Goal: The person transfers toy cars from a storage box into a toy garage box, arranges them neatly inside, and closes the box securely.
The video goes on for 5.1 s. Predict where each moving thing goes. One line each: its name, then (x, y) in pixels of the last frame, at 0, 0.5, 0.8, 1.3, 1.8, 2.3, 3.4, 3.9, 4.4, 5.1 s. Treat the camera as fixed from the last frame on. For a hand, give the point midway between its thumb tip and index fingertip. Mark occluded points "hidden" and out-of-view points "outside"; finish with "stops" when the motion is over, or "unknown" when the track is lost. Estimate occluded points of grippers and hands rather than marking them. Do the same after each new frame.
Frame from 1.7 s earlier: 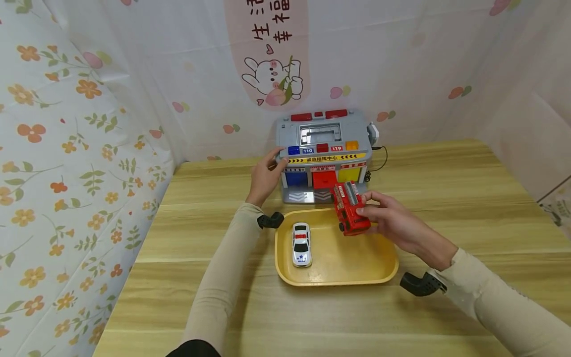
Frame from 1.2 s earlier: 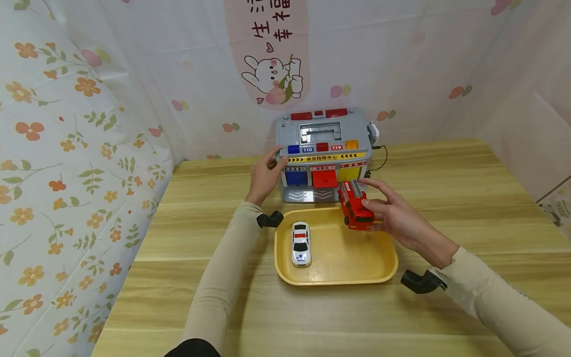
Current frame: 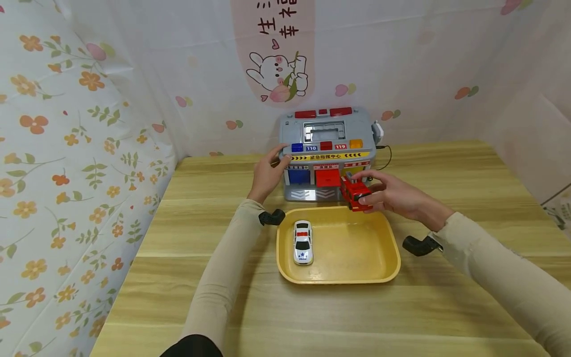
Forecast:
red toy fire truck: (356, 192) (356, 190) (351, 190) (344, 191) (342, 191) (340, 193) (335, 195) (332, 196) (331, 192) hidden
right hand: (359, 189) (358, 185) (354, 186) (349, 186) (348, 187) (347, 187) (341, 188) (340, 190) (339, 183) (339, 190)

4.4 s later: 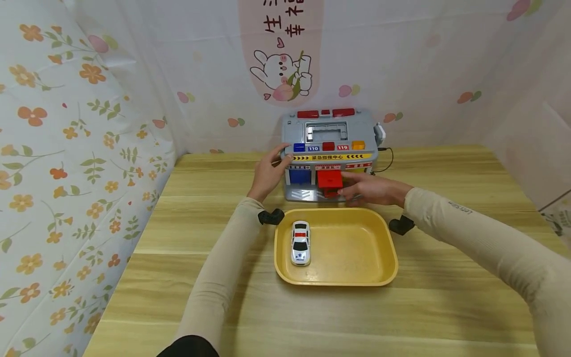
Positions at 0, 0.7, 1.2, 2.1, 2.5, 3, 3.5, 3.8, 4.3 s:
right hand: (341, 184) (341, 191) (349, 190) (333, 158) (329, 164) (327, 166) (326, 162) stops

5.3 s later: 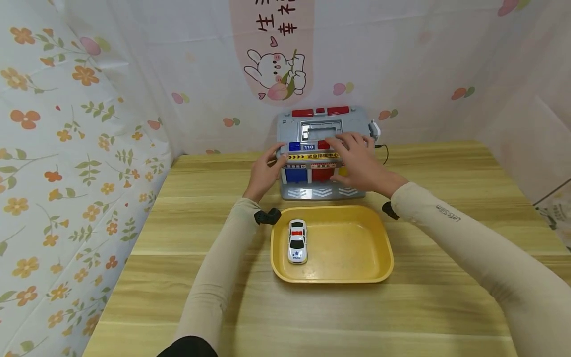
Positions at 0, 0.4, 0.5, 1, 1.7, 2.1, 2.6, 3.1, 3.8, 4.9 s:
left hand: (290, 147) (290, 147) (290, 147) (290, 147) (293, 143) (295, 149) (297, 148) (297, 149) (278, 185) (314, 247)
right hand: (331, 160) (349, 152) (356, 151) (366, 149) (358, 140) stops

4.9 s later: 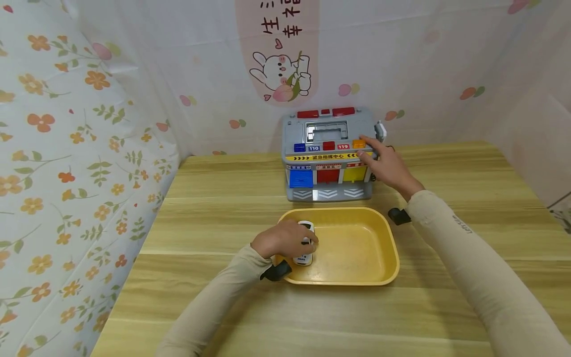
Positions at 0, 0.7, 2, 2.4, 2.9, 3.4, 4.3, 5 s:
white toy police car: (305, 243) (315, 222) (275, 182) (277, 187) (293, 197) (298, 193) hidden hidden
left hand: (319, 248) (324, 235) (278, 176) (281, 185) (301, 197) (304, 191) (302, 188) (305, 195)

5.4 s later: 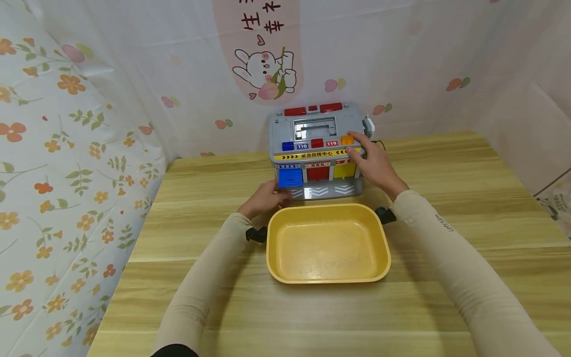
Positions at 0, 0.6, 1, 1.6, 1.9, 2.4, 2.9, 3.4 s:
left hand: (294, 192) (271, 165) (283, 158) stops

